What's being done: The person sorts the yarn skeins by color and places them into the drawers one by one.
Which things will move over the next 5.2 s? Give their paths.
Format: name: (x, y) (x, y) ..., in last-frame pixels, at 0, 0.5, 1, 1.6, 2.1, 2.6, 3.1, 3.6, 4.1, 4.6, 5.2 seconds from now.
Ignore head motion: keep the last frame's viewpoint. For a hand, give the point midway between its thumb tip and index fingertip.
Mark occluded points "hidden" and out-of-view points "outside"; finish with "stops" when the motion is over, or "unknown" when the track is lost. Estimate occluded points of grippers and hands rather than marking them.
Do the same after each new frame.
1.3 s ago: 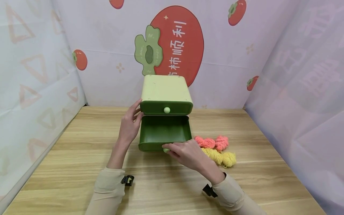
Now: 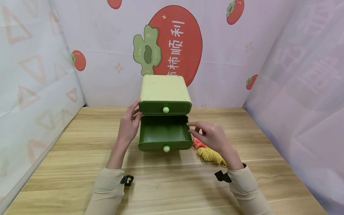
smooth coral pink yarn skein: (200, 143) (200, 143) (200, 143) (200, 143) (202, 141) (203, 141) (203, 139) (202, 133) (202, 128) (198, 125) (187, 127)
right hand: (188, 130) (196, 128) (200, 131) (204, 139) (205, 142) (205, 143) (205, 139) (205, 134) (205, 130) (201, 127) (190, 130)

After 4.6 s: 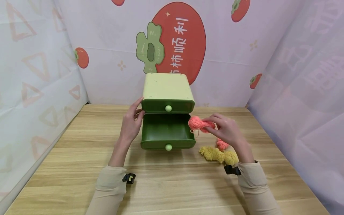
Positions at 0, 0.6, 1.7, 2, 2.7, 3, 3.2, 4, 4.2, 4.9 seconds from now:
smooth coral pink yarn skein: (201, 125) (190, 126) (184, 135) (183, 135) (180, 137) stops
right hand: (204, 127) (192, 129) (183, 133) (185, 133) (190, 131) (196, 128) (199, 127) (209, 128) (212, 129) (221, 136)

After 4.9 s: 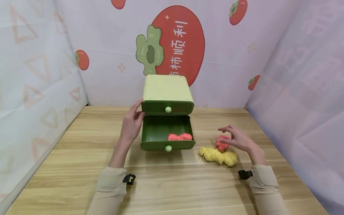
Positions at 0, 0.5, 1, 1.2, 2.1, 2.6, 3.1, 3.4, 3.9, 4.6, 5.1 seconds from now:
twisted coral pink yarn skein: (223, 143) (223, 142) (223, 143) (222, 143) (220, 139) (214, 132) (208, 127) (203, 124) (190, 121) (172, 121) (165, 128)
right hand: (220, 136) (222, 140) (222, 142) (222, 142) (221, 137) (216, 132) (211, 127) (207, 125) (193, 122) (175, 123) (173, 126)

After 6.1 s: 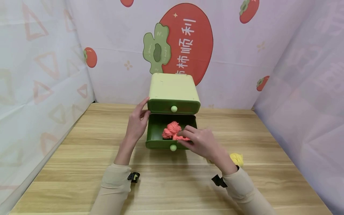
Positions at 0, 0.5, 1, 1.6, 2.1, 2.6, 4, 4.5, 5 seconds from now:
green middle drawer with round knob: (169, 140) (169, 140) (170, 140) (170, 137) (168, 131) (168, 125) (169, 119) stops
right hand: (178, 141) (175, 148) (172, 153) (172, 149) (171, 142) (170, 134) (171, 123) (170, 134) (170, 134)

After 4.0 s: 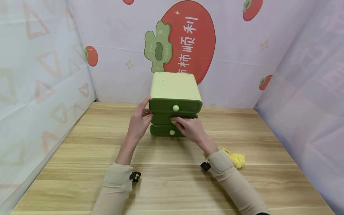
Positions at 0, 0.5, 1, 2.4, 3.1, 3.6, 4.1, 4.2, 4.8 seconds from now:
green bottom drawer with round knob: (170, 130) (170, 130) (169, 130) (170, 138) (171, 140) stops
right hand: (173, 123) (171, 133) (172, 134) (172, 148) (174, 152) (186, 147) (202, 145) (205, 146) (214, 152)

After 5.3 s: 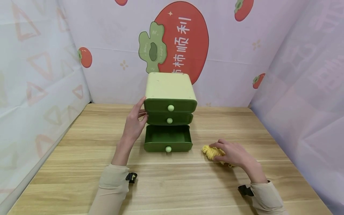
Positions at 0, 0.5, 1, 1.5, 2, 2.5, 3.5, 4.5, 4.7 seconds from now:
frayed yellow yarn skein: (213, 153) (212, 150) (209, 145) (200, 140) (186, 133) (174, 131) (163, 133) (158, 139) (158, 139)
right hand: (212, 154) (210, 152) (207, 148) (200, 142) (186, 136) (173, 134) (165, 134) (179, 135) (184, 134)

